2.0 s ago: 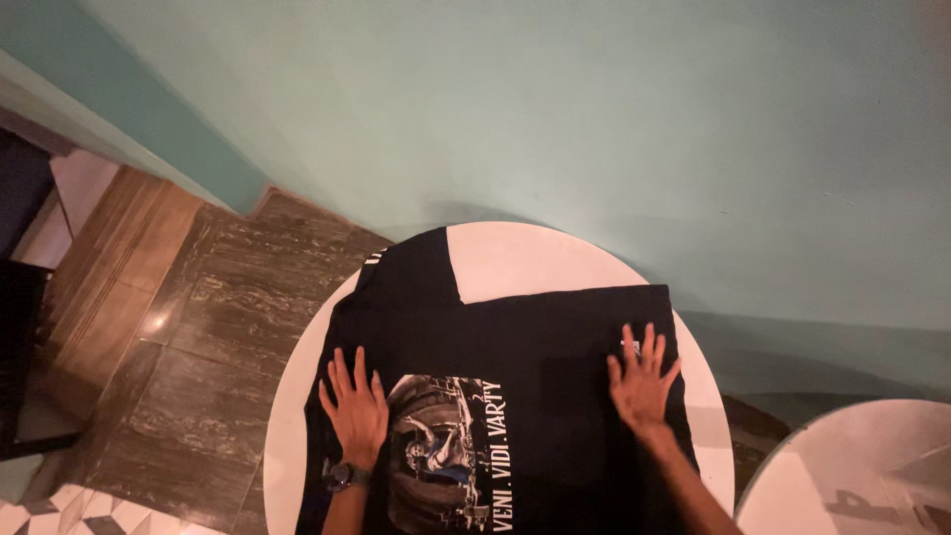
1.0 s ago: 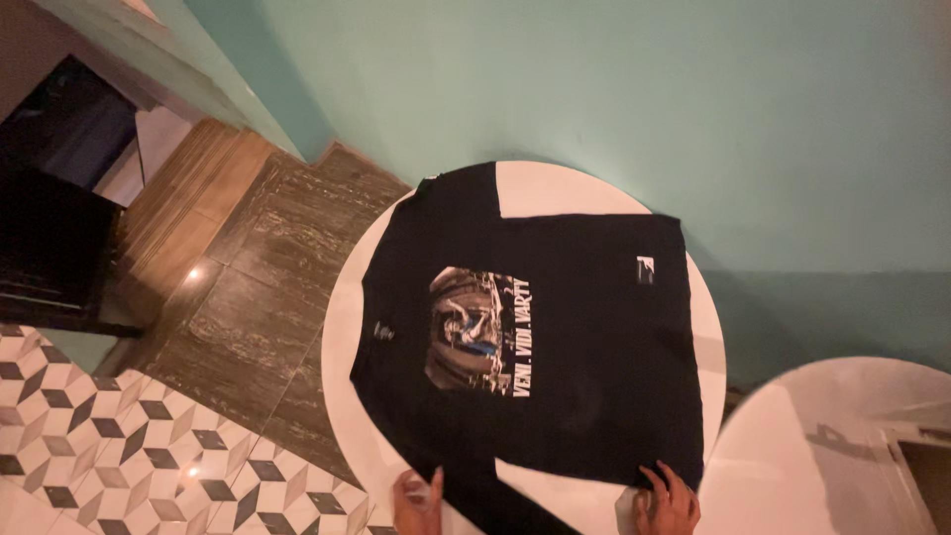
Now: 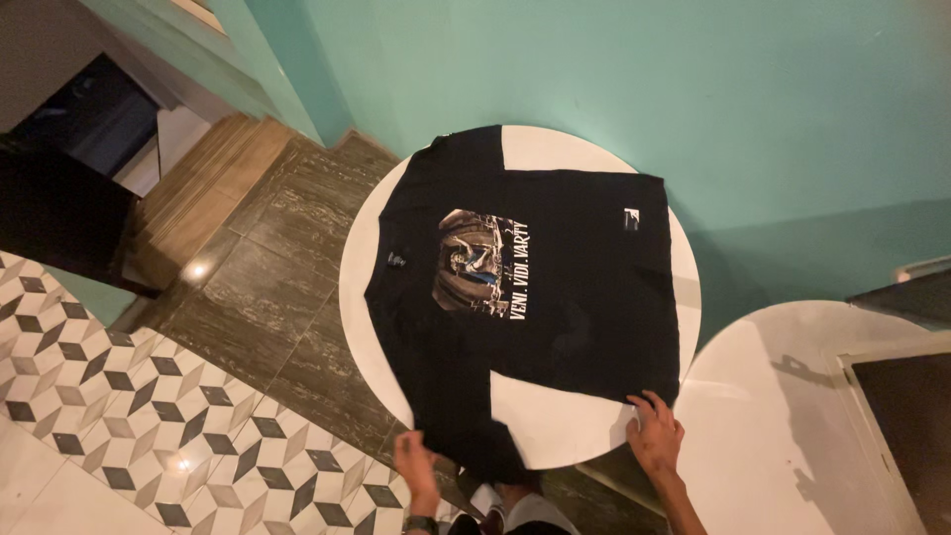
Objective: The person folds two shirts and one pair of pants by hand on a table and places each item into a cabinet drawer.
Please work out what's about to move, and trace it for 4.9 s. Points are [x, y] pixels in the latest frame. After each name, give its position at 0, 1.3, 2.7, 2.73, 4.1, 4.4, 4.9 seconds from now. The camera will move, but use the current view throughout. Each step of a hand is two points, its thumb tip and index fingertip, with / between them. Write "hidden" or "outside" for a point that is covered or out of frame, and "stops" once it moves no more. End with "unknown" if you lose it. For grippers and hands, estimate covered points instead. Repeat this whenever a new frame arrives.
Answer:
black long-sleeve shirt with VENI VIDI VARTY print: [525, 279] [535, 307] [537, 285] [537, 284] [526, 269] [523, 269] [517, 280]
left hand: [415, 429]/[419, 431] [413, 477]/[413, 471] [408, 305]/[400, 286] [404, 301]/[396, 282] [383, 328]/[368, 329] [375, 337]/[363, 334] [371, 343]/[361, 333]
right hand: [631, 423]/[631, 395] [670, 442]/[665, 428] [660, 322]/[668, 305] [662, 321]/[669, 304] [663, 348]/[693, 324] [663, 345]/[688, 320] [677, 362]/[691, 329]

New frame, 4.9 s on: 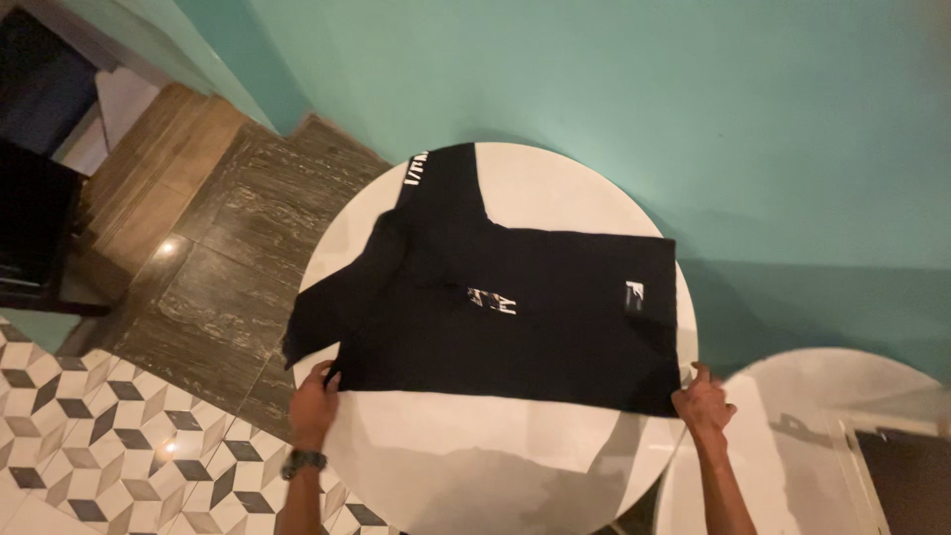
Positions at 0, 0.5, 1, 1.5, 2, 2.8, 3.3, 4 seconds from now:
left hand: [345, 372]/[334, 360] [309, 343]/[304, 334] [401, 356]/[416, 346] [338, 349]/[366, 341] [348, 354]/[356, 361] [385, 361]/[367, 351] [379, 363]/[371, 348] [370, 410]/[367, 383]
right hand: [673, 394]/[689, 358] [548, 333]/[542, 313] [482, 342]/[494, 338] [681, 375]/[685, 351] [756, 373]/[747, 363] [712, 373]/[714, 360] [640, 371]/[642, 353] [639, 413]/[647, 383]

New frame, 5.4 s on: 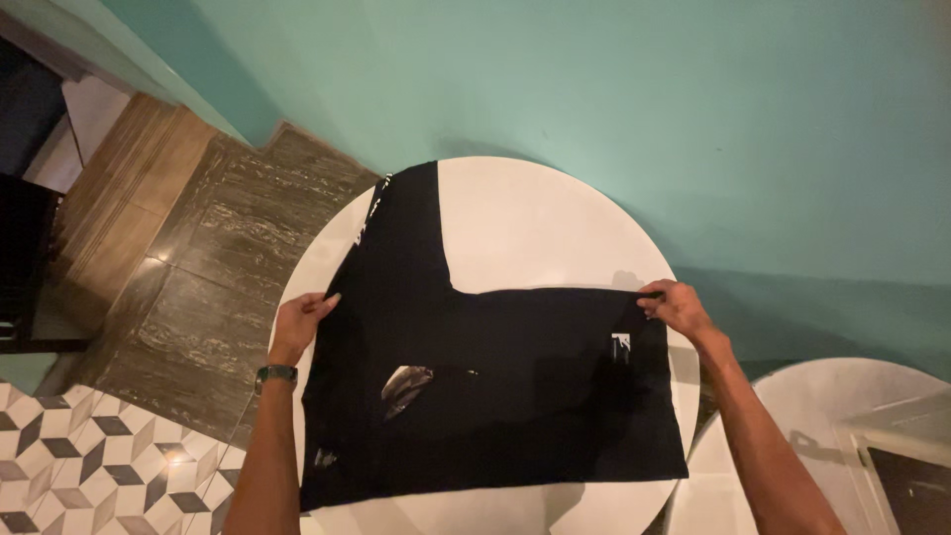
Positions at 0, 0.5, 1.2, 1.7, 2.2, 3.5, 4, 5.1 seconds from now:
black long-sleeve shirt with VENI VIDI VARTY print: [490, 386] [496, 385] [511, 424] [511, 424] [504, 432] [501, 396] [496, 381] [501, 394]
left hand: [334, 301]/[327, 298] [324, 325]/[319, 311] [344, 418]/[343, 409] [345, 436]/[341, 414] [409, 340]/[413, 324] [429, 498]/[417, 460] [417, 512]/[409, 492] [391, 373]/[377, 370]
right hand: [640, 302]/[638, 295] [692, 333]/[690, 327] [702, 439]/[702, 432] [700, 454]/[689, 443] [600, 403]/[594, 385] [382, 499]/[382, 460] outside [682, 401]/[699, 390]

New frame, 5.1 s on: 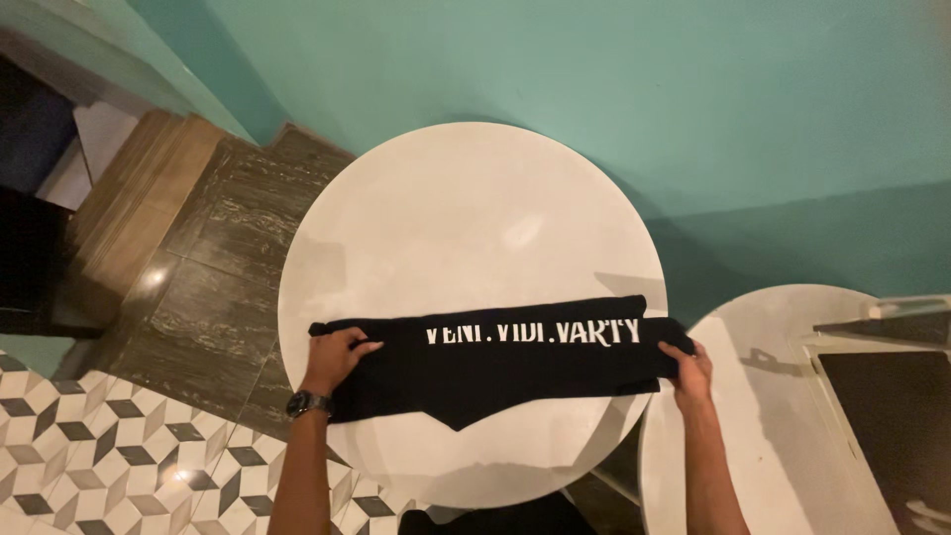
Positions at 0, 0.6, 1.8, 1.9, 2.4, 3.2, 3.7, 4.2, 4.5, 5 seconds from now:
black long-sleeve shirt with VENI VIDI VARTY print: [490, 357] [494, 367] [481, 361] [480, 362] [477, 366] [436, 374] [442, 377] [481, 363] [448, 370] [460, 360]
left hand: [379, 347]/[365, 346] [353, 330]/[348, 324] [441, 387]/[436, 393] [440, 390]/[426, 393] [451, 406]/[444, 388] [456, 373]/[455, 350] [456, 375]/[428, 351] [481, 369]/[480, 344] [408, 376]/[395, 362] [423, 390]/[396, 370]
right hand: [662, 345]/[676, 334] [664, 339]/[682, 321] [619, 344]/[627, 326] [622, 340]/[646, 321] [608, 344]/[616, 339] [524, 372]/[529, 348] [528, 370]/[536, 366] [533, 351]/[546, 339] [481, 359]/[495, 340] [484, 353]/[486, 344]

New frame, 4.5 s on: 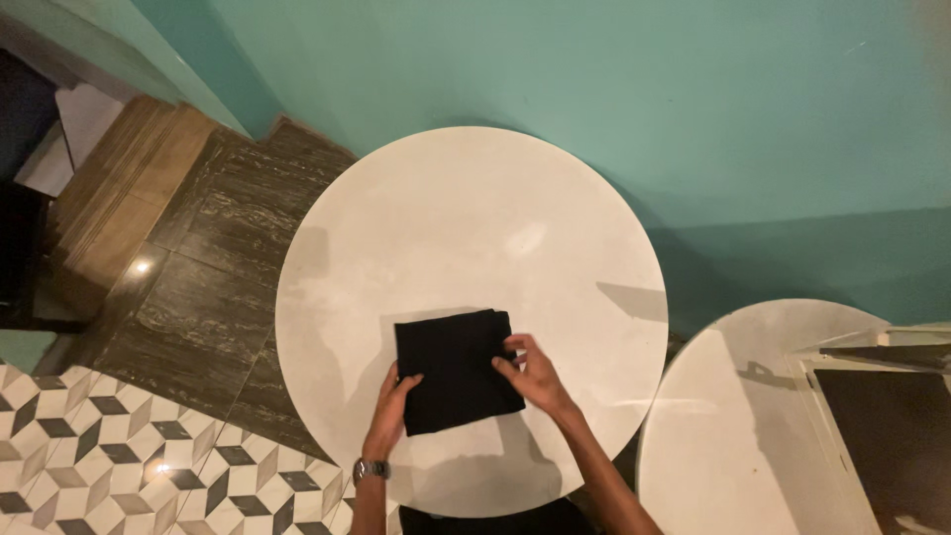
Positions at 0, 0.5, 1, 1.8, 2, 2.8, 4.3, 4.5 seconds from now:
black long-sleeve shirt with VENI VIDI VARTY print: [458, 370] [471, 360] [498, 380] [572, 428] [666, 455] outside outside outside
left hand: [417, 374]/[402, 358] [431, 388]/[403, 366] [459, 374]/[462, 364] [552, 398]/[538, 370] [652, 427]/[619, 388] outside outside outside
right hand: [495, 362]/[508, 342] [496, 355]/[496, 345] [515, 436]/[489, 412] [607, 421]/[604, 404] [708, 459]/[723, 437] outside outside outside

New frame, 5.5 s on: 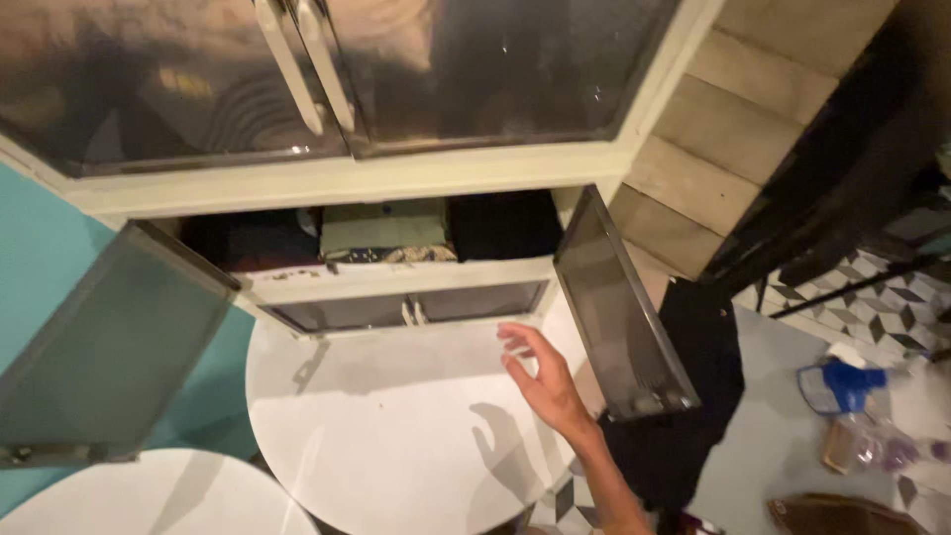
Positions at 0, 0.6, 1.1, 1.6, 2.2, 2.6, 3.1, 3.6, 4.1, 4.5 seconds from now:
black long-sleeve shirt with orange logo: [691, 394] [691, 394] [668, 387] [669, 422] [639, 470] [489, 527] outside outside outside outside
left hand: [610, 513]/[633, 517] outside [680, 457]/[680, 439] [633, 380]/[645, 384] [646, 520]/[658, 466] outside outside outside outside outside
right hand: [505, 356]/[503, 325] [561, 467]/[556, 427] [642, 414]/[664, 389] [689, 441]/[665, 421] [661, 423]/[637, 424] outside outside outside outside outside

